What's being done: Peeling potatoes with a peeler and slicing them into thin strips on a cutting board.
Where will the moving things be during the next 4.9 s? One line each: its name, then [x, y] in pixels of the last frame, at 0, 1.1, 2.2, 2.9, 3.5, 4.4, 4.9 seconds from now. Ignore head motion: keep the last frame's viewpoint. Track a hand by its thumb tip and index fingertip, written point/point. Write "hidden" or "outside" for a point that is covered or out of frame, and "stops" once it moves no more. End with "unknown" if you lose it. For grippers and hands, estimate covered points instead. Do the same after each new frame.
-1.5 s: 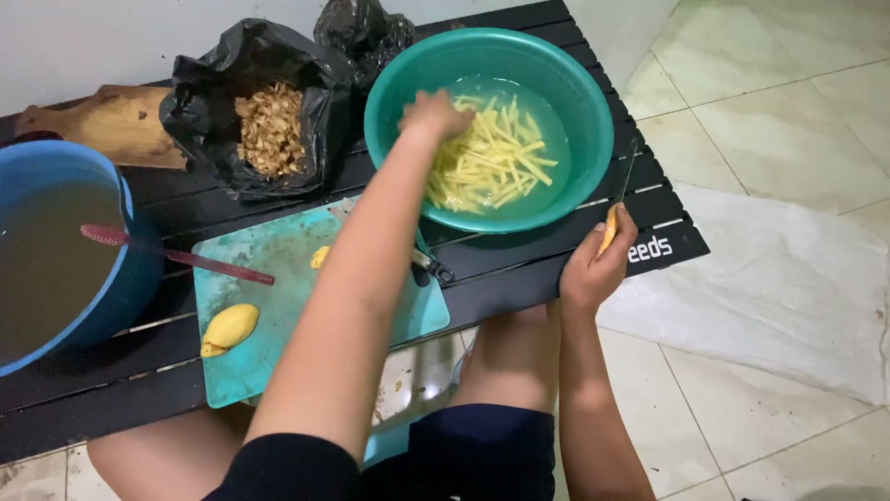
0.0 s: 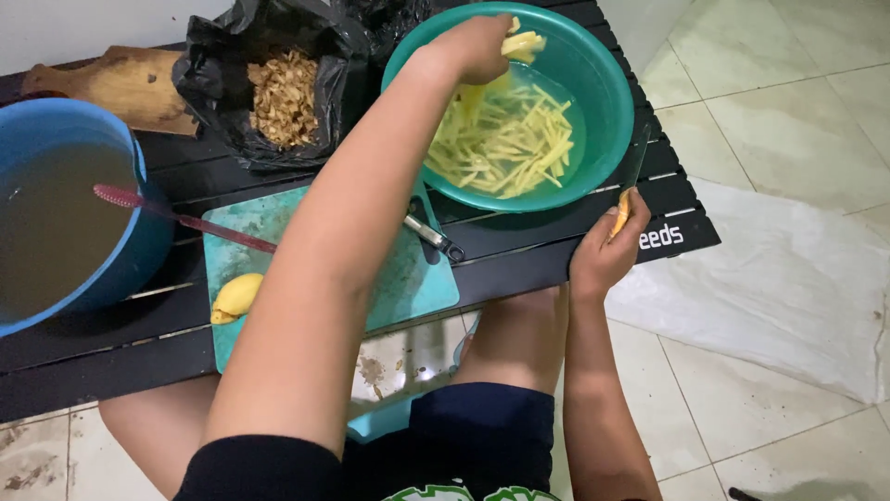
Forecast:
knife with orange handle: [627, 189] [630, 188] [625, 191] [619, 189] [614, 198] [432, 278] [367, 325]
handful of potato strips: [520, 46] [474, 125] [483, 126] hidden hidden hidden hidden
small potato slice: hidden hidden hidden hidden [345, 248] [315, 286] [330, 284]
left hand: [501, 59]/[511, 24] [464, 118]/[470, 120] [483, 138]/[496, 103] [343, 227]/[342, 199] [360, 265]/[339, 247] [330, 300]/[308, 286] [334, 292]/[326, 279]
right hand: [617, 212]/[632, 192] [618, 213]/[633, 192] [614, 215]/[630, 193] [607, 212]/[624, 192] [607, 219]/[617, 197] [446, 296]/[452, 263] [376, 348]/[374, 320]

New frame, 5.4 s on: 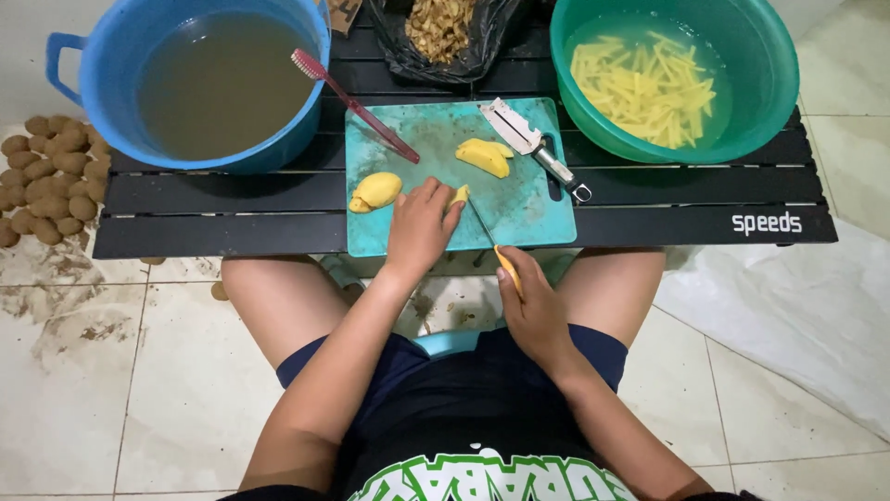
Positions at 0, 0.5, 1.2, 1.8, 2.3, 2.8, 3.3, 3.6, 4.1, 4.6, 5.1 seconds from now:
knife with orange handle: [495, 248] [491, 246] [489, 243] [488, 241] [485, 246] [501, 248] [531, 250] [546, 131] [478, 87] [515, 147] [509, 247]
right hand: [502, 272]/[498, 247] [497, 271]/[493, 247] [495, 269]/[489, 254] [491, 264]/[489, 253] [485, 269]/[483, 254] [495, 278]/[496, 260] [524, 285]/[527, 259] [537, 188]/[551, 140] [483, 93]/[486, 89] [529, 151]/[530, 139] [520, 264]/[517, 240]

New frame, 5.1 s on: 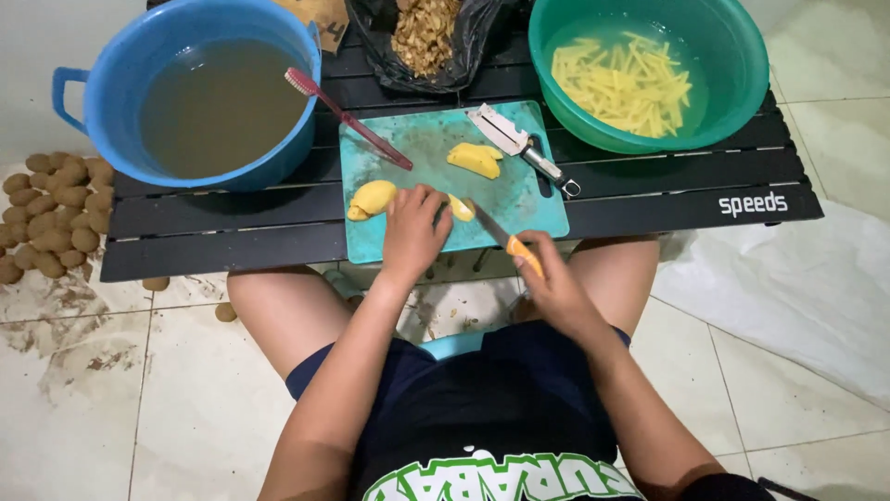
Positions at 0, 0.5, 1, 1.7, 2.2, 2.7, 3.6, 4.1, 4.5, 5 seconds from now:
knife with orange handle: [508, 242] [491, 236] [485, 234] [487, 241] [483, 235] [512, 262] [486, 246] [482, 242] [503, 264] [507, 250]
right hand: [519, 258]/[514, 235] [499, 260]/[493, 235] [490, 253]/[484, 236] [489, 264]/[499, 261] [483, 252]/[495, 257] [514, 283]/[526, 292] [485, 268]/[497, 266] [481, 263]/[493, 251] [506, 290]/[517, 284] [509, 269]/[520, 278]

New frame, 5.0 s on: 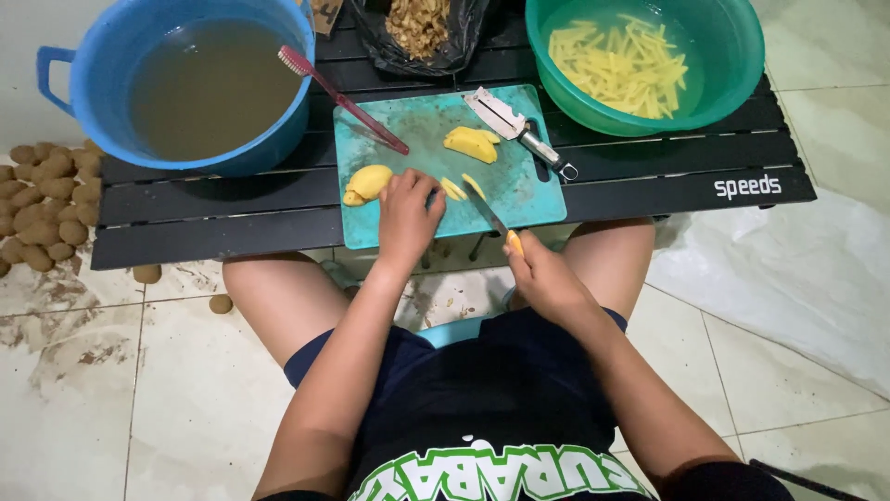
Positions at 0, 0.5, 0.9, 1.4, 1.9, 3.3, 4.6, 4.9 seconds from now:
knife with orange handle: [505, 232] [493, 215] [491, 224] [512, 220] [512, 210] [628, 139] [531, 186] [520, 214]
curved potato slice: hidden hidden hidden hidden hidden hidden [472, 144] [454, 193]
left hand: [442, 196]/[437, 195] [444, 195]/[439, 194] [437, 195]/[447, 178] [429, 196]/[439, 175] [447, 197]/[448, 194] [442, 187]/[442, 183] [464, 168]/[466, 154] [448, 196]/[448, 188]
right hand: [507, 251]/[518, 261] [495, 234]/[504, 238] [494, 239]/[502, 245] [518, 240]/[523, 240] [525, 211]/[519, 218] [622, 170]/[638, 137] [540, 210]/[542, 186] [534, 230]/[529, 212]

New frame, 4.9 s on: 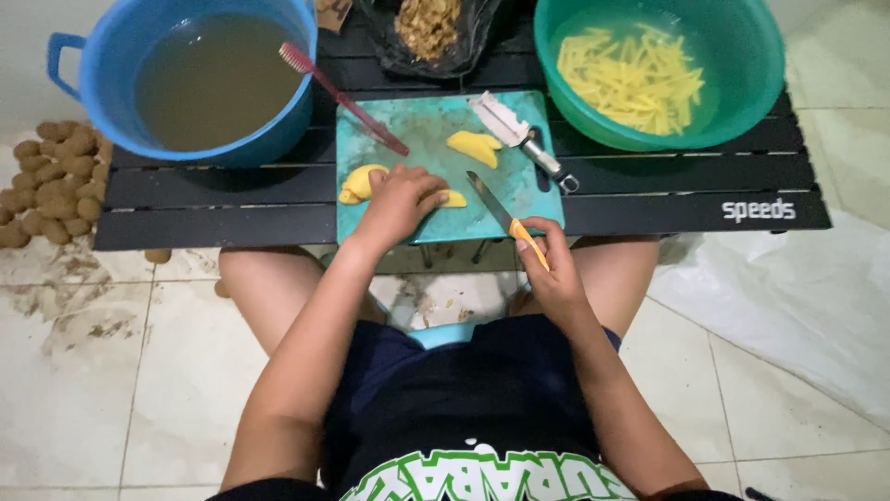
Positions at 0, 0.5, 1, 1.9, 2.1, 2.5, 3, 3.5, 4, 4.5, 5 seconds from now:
knife with orange handle: [512, 225] [497, 242] [500, 242] [488, 241] [487, 242] [489, 240] [492, 237] [504, 242] [475, 259] [468, 260] [484, 261]
left hand: [442, 201]/[443, 194] [463, 217]/[438, 195] [434, 205]/[443, 181] [432, 199]/[433, 188] [432, 199]/[434, 188] [431, 199]/[432, 189] [433, 201]/[433, 188] [440, 211]/[435, 196] stops
right hand: [524, 242]/[521, 224] [504, 267]/[501, 245] [515, 256]/[512, 237] [499, 254]/[498, 236] [494, 257]/[494, 236] [495, 257]/[496, 236] [501, 252]/[500, 233] [519, 259]/[511, 239] [479, 283]/[478, 262] [472, 284]/[470, 264] [479, 289]/[478, 268]

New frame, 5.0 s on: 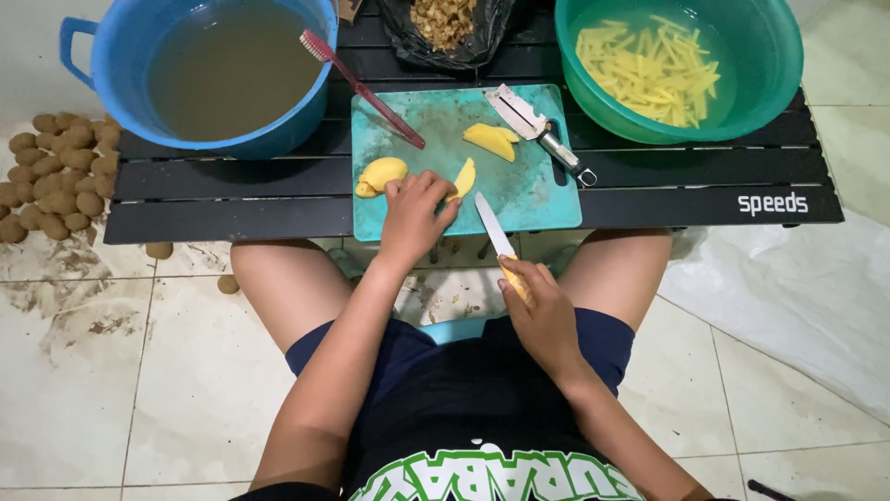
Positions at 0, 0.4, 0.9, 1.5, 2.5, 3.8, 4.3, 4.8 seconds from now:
knife with orange handle: [505, 253] [496, 251] [497, 251] [497, 249] [503, 242] [510, 227] [507, 238] [503, 241]
left hand: [459, 204]/[451, 197] [459, 204]/[452, 196] [459, 204]/[452, 196] [458, 203]/[451, 196] [457, 201]/[452, 195] [448, 192]/[445, 185] stops
right hand: [499, 282]/[498, 261] [492, 278]/[490, 259] [496, 277]/[492, 257] [497, 273]/[497, 253] [513, 265]/[509, 248] [519, 242]/[516, 227] [522, 244]/[517, 236] [518, 247]/[511, 242]

